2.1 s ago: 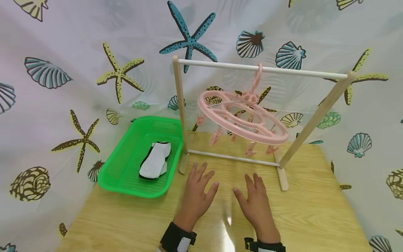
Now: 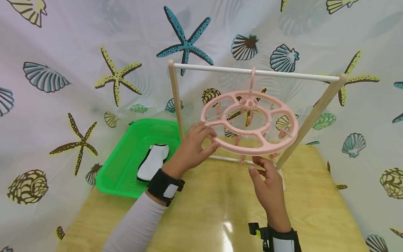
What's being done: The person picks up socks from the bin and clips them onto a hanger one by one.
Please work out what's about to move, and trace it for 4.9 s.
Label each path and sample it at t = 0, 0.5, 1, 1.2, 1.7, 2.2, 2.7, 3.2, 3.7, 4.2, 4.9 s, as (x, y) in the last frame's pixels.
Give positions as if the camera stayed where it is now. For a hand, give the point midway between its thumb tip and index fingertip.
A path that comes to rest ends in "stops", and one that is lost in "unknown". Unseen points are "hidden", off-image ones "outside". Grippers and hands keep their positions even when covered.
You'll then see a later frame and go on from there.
pink round clip hanger: (249, 122) (249, 121) (249, 122) (250, 121) (247, 121) (250, 123) (239, 122) (242, 124) (245, 124) (239, 123) (244, 124)
left hand: (217, 141) (218, 141) (218, 144) (218, 145) (219, 145) (218, 146) (178, 152) (154, 153) (156, 155) (156, 153) (156, 151)
right hand: (249, 160) (240, 156) (238, 159) (238, 160) (241, 161) stops

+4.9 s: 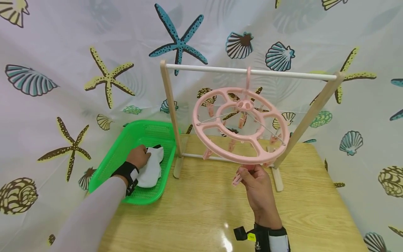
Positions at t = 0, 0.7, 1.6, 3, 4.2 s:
white sock: (152, 167) (161, 161) (223, 194) (218, 197) (216, 185)
left hand: (152, 153) (163, 147) (224, 183) (221, 171) (228, 156)
right hand: (239, 164) (241, 164) (237, 165) (231, 166) (231, 166)

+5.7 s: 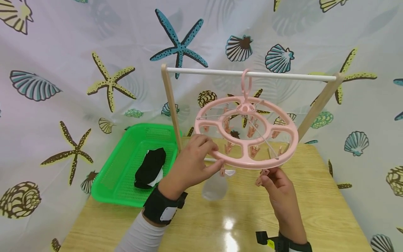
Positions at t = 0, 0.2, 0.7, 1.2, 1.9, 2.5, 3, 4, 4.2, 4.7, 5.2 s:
black sock: (150, 167) (150, 167) (150, 167) (150, 167) (150, 167) (155, 163) (156, 162) (155, 164) (163, 164) (191, 192) (226, 207)
left hand: (220, 155) (219, 156) (218, 155) (216, 151) (171, 153) (154, 157) (155, 160) (160, 150) (166, 153) (194, 180) (227, 196)
right hand: (259, 171) (256, 175) (255, 175) (255, 175) (253, 176) (252, 177) (250, 177) (248, 180) stops

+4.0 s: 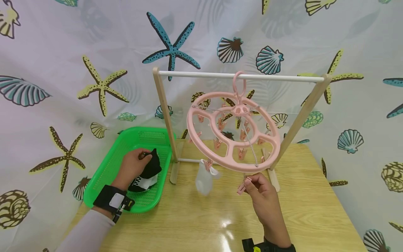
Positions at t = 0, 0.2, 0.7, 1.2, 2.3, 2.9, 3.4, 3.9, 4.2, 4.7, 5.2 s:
black sock: (151, 165) (159, 164) (189, 191) (225, 204) (233, 197) (234, 197) (231, 201) (234, 201) (231, 199) (215, 181) (215, 181)
left hand: (155, 152) (161, 155) (190, 181) (223, 195) (232, 184) (229, 181) (235, 167) (232, 166) (232, 164) (228, 164) (223, 164)
right hand: (244, 178) (244, 178) (242, 178) (242, 178) (240, 179) (237, 179) (233, 179) (234, 178) (233, 175) (234, 173) (269, 166)

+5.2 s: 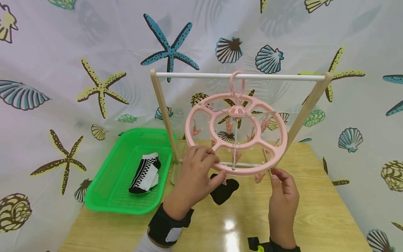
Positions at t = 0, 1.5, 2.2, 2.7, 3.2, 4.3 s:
black and white checkered sock: (143, 173) (143, 173) (143, 173) (143, 173) (144, 172) (151, 168)
left hand: (222, 166) (215, 162) (209, 161) (182, 160) (151, 160) (156, 156)
right hand: (269, 168) (251, 182) (245, 183) stops

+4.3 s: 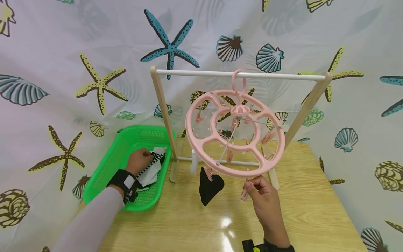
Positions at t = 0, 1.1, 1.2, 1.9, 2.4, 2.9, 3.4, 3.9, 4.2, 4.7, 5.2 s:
black and white checkered sock: (150, 165) (188, 188) (195, 193) (233, 203) (233, 202) (229, 203) (231, 205) (233, 204) (236, 202) (230, 196) (230, 196)
left hand: (155, 154) (182, 183) (189, 188) (225, 197) (225, 194) (222, 188) (226, 176) (222, 166) (221, 166) (214, 164) (211, 165)
right hand: (245, 181) (244, 182) (244, 181) (243, 181) (241, 182) (239, 181) (239, 182) (237, 182) (237, 179) (267, 175) (264, 162)

